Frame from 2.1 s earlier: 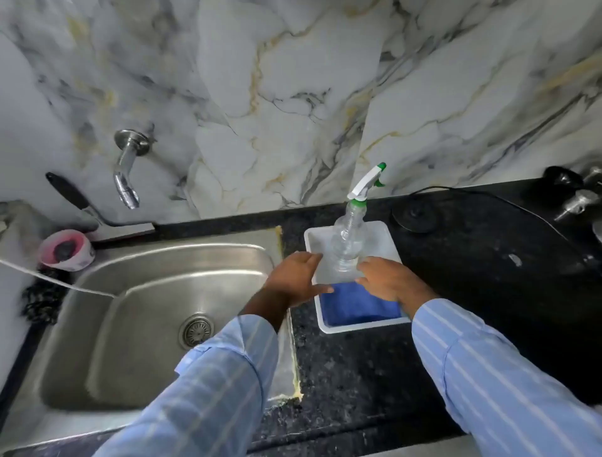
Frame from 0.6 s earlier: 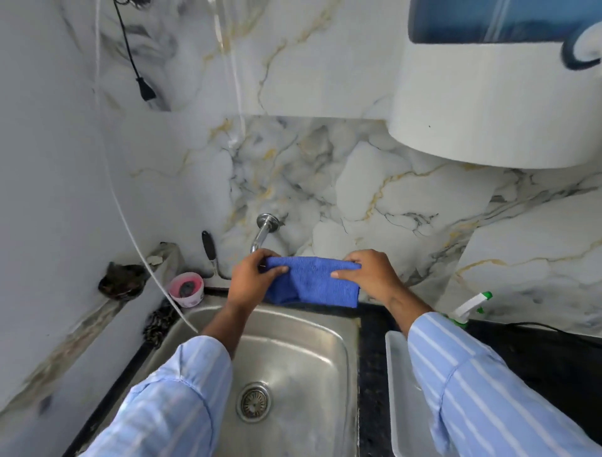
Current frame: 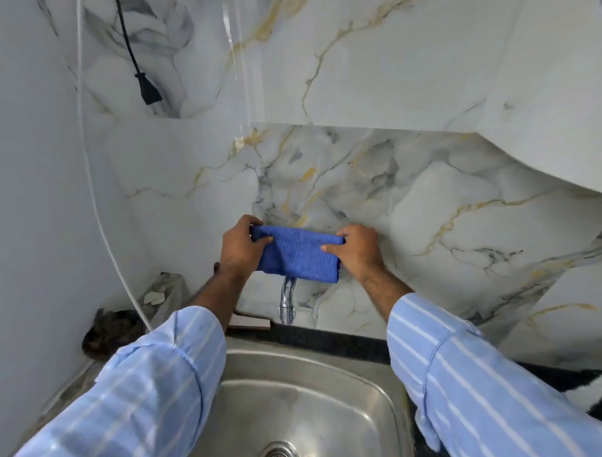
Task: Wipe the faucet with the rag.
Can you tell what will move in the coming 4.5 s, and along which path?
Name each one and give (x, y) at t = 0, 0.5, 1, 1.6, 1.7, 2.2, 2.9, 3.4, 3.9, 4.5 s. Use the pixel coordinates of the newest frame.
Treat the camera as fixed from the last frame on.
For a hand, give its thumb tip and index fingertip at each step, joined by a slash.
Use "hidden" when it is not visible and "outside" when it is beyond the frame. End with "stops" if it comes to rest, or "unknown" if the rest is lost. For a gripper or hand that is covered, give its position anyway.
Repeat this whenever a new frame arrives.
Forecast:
blue cloth rag: (297, 253) (303, 255) (304, 260) (292, 254) (307, 259) (307, 263) (308, 262) (301, 260) (303, 257) (306, 263)
left hand: (271, 239)/(260, 227) (313, 252)/(292, 246) (302, 273)/(291, 273) (307, 272)/(293, 271) (301, 263)/(299, 267) (307, 270)/(298, 268) (313, 274)/(310, 279) (298, 255)/(309, 259) (297, 274)/(290, 254) (305, 268)/(297, 274)
right hand: (325, 247)/(336, 248) (333, 184)/(336, 153) (331, 161)/(334, 119) stops

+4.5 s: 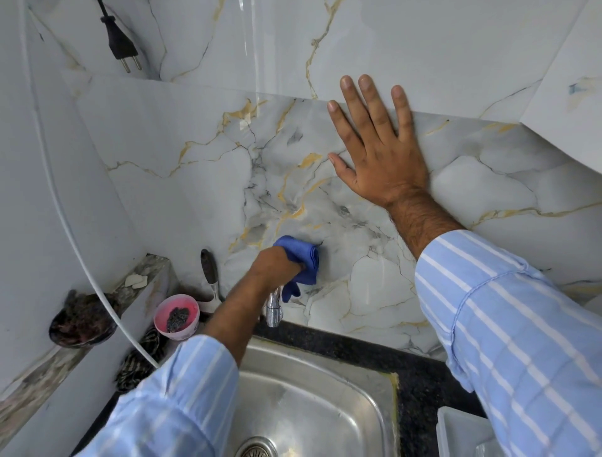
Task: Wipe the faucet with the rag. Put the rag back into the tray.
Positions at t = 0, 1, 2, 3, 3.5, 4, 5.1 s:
blue cloth rag: (299, 260) (280, 312) (298, 260) (276, 314) (296, 363) (290, 370) outside
left hand: (298, 264)/(290, 270) (285, 314)/(282, 311) (293, 273)/(292, 282) (285, 310)/(287, 309) (305, 368)/(305, 357) (300, 368)/(301, 367) outside
right hand: (338, 146)/(343, 93) (337, 146)/(342, 93) (338, 145)/(344, 93) (339, 144)/(345, 93) (339, 146)/(343, 95) (261, 376)/(288, 358) outside/(498, 456)

